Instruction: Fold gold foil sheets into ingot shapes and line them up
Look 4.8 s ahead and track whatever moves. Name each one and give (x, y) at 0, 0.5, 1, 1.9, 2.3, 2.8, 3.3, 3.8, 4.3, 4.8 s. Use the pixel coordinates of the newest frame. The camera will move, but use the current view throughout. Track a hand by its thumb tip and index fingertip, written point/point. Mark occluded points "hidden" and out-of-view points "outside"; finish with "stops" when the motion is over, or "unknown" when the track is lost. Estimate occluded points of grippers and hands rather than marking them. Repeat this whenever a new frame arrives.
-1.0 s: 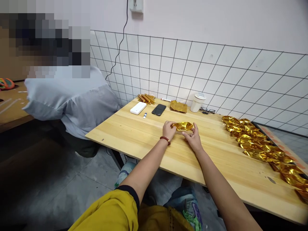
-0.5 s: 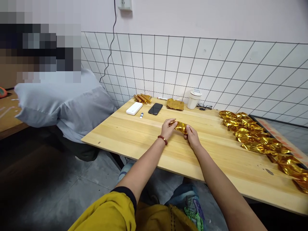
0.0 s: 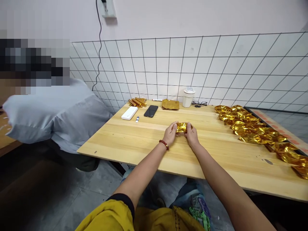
gold foil ingot: (181, 128) (180, 128) (180, 127) (179, 127) (180, 127) (180, 127) (180, 126) (179, 126) (177, 122) (179, 124)
left hand: (177, 123)/(179, 122) (176, 122)/(178, 121) (175, 121)/(178, 121) (173, 120)/(178, 123) (174, 121)/(178, 121) (174, 121)/(178, 121) (179, 123)/(177, 121) (172, 120)/(174, 124) (175, 123)/(173, 122) (181, 130)/(177, 122)

